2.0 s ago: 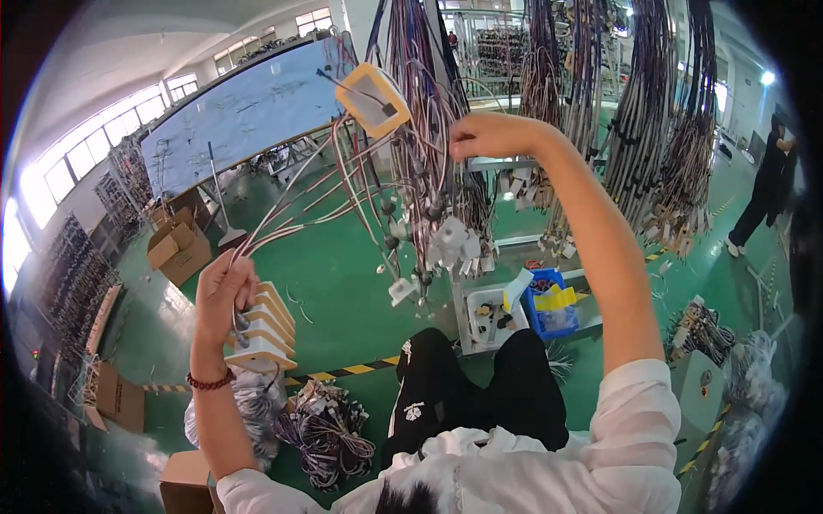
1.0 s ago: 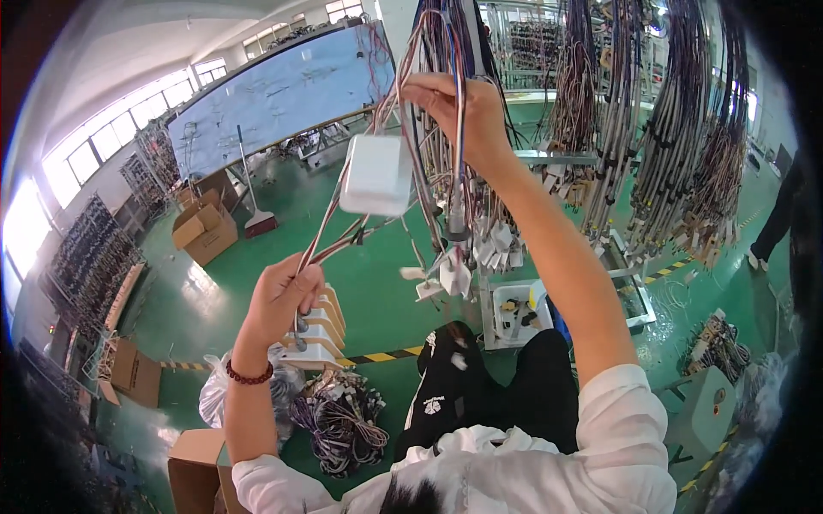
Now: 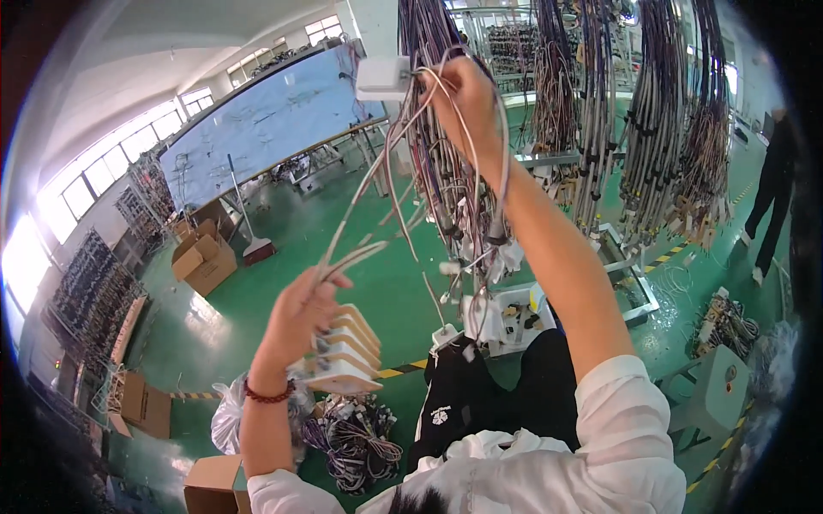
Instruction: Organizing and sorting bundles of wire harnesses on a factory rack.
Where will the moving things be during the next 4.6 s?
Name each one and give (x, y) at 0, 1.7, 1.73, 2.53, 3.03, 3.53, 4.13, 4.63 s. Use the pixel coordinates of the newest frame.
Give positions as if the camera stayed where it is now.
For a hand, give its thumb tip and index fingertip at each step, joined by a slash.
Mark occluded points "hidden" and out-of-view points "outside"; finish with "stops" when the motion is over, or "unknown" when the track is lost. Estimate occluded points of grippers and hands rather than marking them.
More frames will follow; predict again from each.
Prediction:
bundle of wire harnesses with yellow-white housings: (334, 328) (302, 324) (301, 325) (312, 329) (327, 325) (321, 315) (369, 333) (476, 322)
single wire harness with yellow-white housing: (383, 77) (615, 220) (616, 210) (443, 314) (443, 314) (543, 314) (569, 342) (561, 370)
left hand: (333, 285)/(345, 286) (279, 273)/(294, 284) (279, 276)/(295, 286) (302, 284)/(317, 294) (323, 279)/(332, 286) (322, 269)/(331, 276) (386, 297)/(375, 297) (491, 298)/(470, 298)
right hand: (426, 76)/(438, 80) (525, 192)/(521, 187) (512, 188)/(505, 183) (400, 169)/(394, 168) (395, 225)/(387, 198) (567, 200)/(548, 196) (578, 283)/(561, 274) (667, 221)/(620, 209)

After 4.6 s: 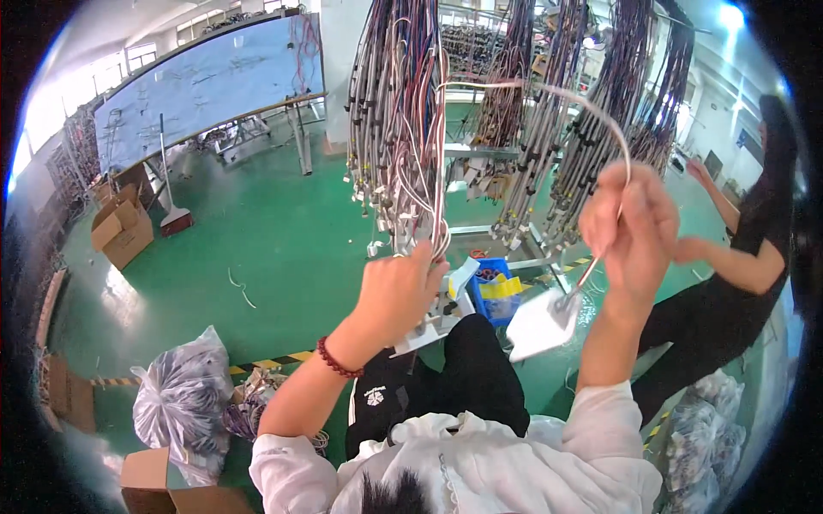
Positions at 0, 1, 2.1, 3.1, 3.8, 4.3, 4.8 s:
bundle of wire harnesses with yellow-white housings: (431, 289) (437, 285) (302, 265) (281, 286) (264, 281) (276, 295) (304, 302)
single wire harness with yellow-white housing: (543, 324) hidden (427, 126) (391, 239) (544, 242) (558, 276) (488, 54)
left hand: (448, 266)/(425, 265) (449, 277)/(429, 275) (295, 223)/(305, 224) (276, 254)/(279, 229) (265, 236)/(270, 224) (280, 249)/(281, 223) (308, 264)/(295, 220)
right hand: (646, 191)/(605, 179) (415, 114)/(416, 91) (602, 69)/(579, 75) (391, 73)/(396, 72) (567, 213)/(559, 218) (553, 236)/(547, 241) (542, 42)/(518, 42)

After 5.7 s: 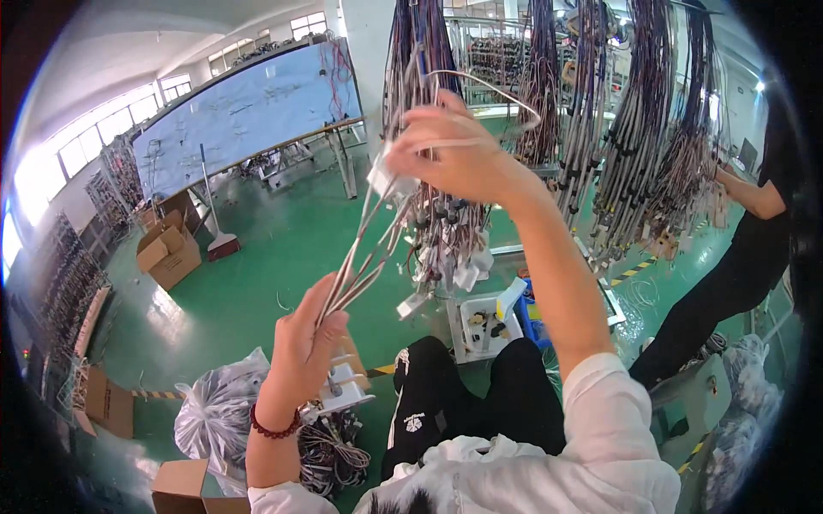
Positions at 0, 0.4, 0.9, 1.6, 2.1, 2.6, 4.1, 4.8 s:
bundle of wire harnesses with yellow-white housings: (334, 350) (335, 355) (332, 355) (198, 347) (190, 362) (199, 375) (197, 319) (232, 339)
single wire harness with yellow-white housing: (390, 173) hidden hidden hidden hidden hidden (675, 243) hidden
left hand: (349, 318)/(341, 279) (344, 316)/(337, 277) (324, 322)/(322, 273) (129, 283)/(146, 240) (125, 288)/(145, 248) (145, 326)/(164, 272) (160, 253)/(177, 229) (225, 269)/(235, 248)
right hand: (399, 171)/(403, 156) (408, 206)/(384, 174) (432, 193)/(417, 193) (476, 111)/(462, 101) (497, 106)/(488, 105) (439, 108)/(436, 91) (604, 167)/(588, 159) (397, 190)/(414, 160)

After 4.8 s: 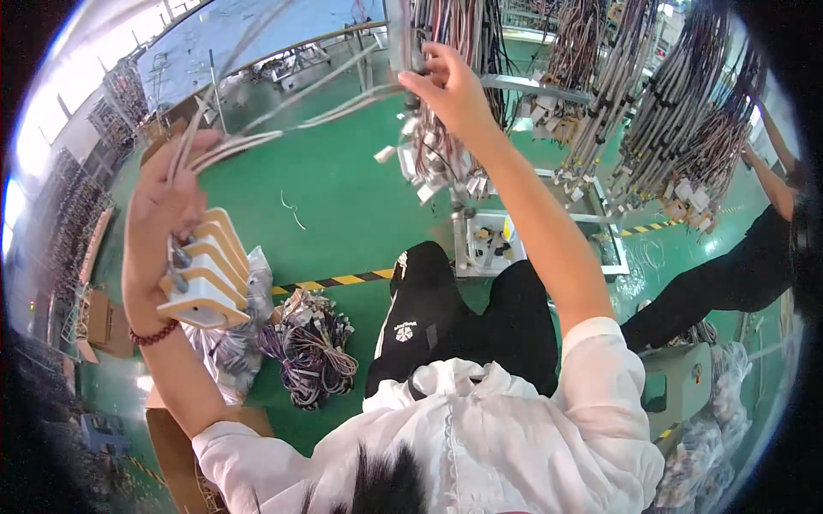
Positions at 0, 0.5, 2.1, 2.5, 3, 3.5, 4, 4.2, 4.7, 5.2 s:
bundle of wire harnesses with yellow-white housings: (202, 244) (276, 227) (395, 93) (455, 99) (469, 96) (473, 111) (465, 102) (466, 111) (468, 143) (485, 170)
left hand: (189, 166)/(208, 143) (270, 159)/(296, 132) (189, 124)/(192, 102) (359, 155)/(349, 117) (421, 162)/(386, 111) (457, 152)/(460, 137) (418, 125)/(439, 143) (451, 136)/(458, 155) (479, 152)/(489, 159) (498, 173)/(509, 186)
right hand: (402, 81)/(426, 54) (490, 81)/(478, 80) (432, 93)/(412, 81) (478, 107)/(464, 95) (477, 111)/(459, 93) (487, 109)/(470, 98) (503, 123)/(491, 127) (488, 151)/(480, 157) (479, 229)/(473, 234) (501, 242)/(493, 232)

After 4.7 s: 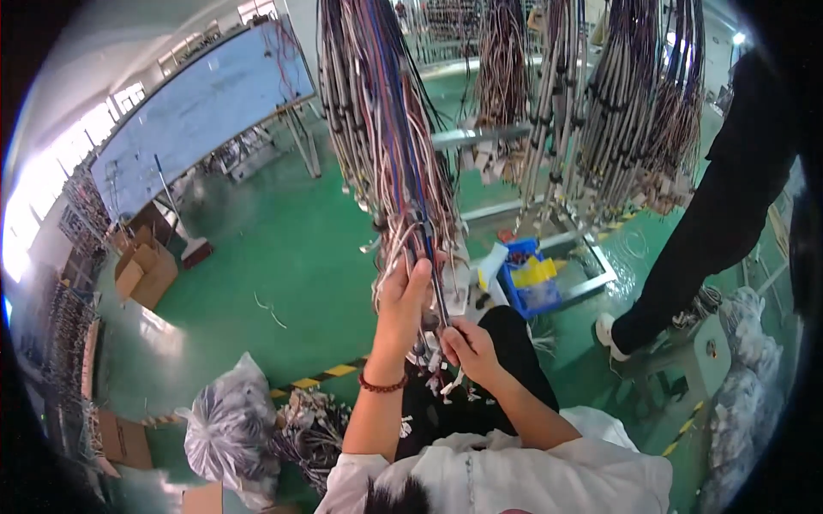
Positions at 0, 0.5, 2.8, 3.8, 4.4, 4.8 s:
bundle of wire harnesses with yellow-white housings: (414, 244) (438, 275) (444, 316) (440, 319) (436, 317) (435, 313)
left hand: (426, 260)/(440, 260) (450, 285)/(467, 286) (467, 330)/(468, 308) (460, 328)/(458, 306) (457, 324)/(454, 305) (468, 333)/(460, 305)
right hand: (448, 330)/(444, 333) (473, 342)/(463, 330) (493, 387)/(501, 382) (515, 392)/(511, 377) (513, 395)/(522, 375) (502, 403)/(512, 372)

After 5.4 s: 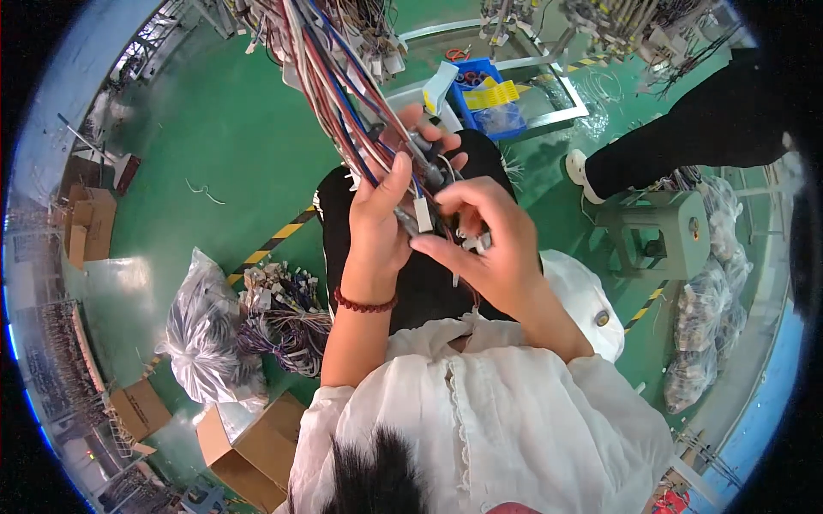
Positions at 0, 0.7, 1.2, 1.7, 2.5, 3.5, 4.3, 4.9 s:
bundle of wire harnesses with yellow-white housings: (375, 135) (373, 140) (338, 137) (326, 129) (390, 152) (370, 152) (317, 155) (359, 159)
left hand: (404, 155)/(412, 113) (408, 164)/(412, 117) (354, 145)/(361, 108) (340, 135)/(345, 105) (472, 204)/(449, 191) (446, 173)/(418, 158) (363, 144)/(352, 144) (422, 185)/(403, 147)
right hand: (434, 241)/(450, 204) (464, 211)/(445, 194) (503, 217)/(483, 215) (512, 261)/(503, 237) (490, 190)/(486, 166) (541, 171)/(523, 141) (513, 229)/(503, 211) (521, 207)/(514, 187)

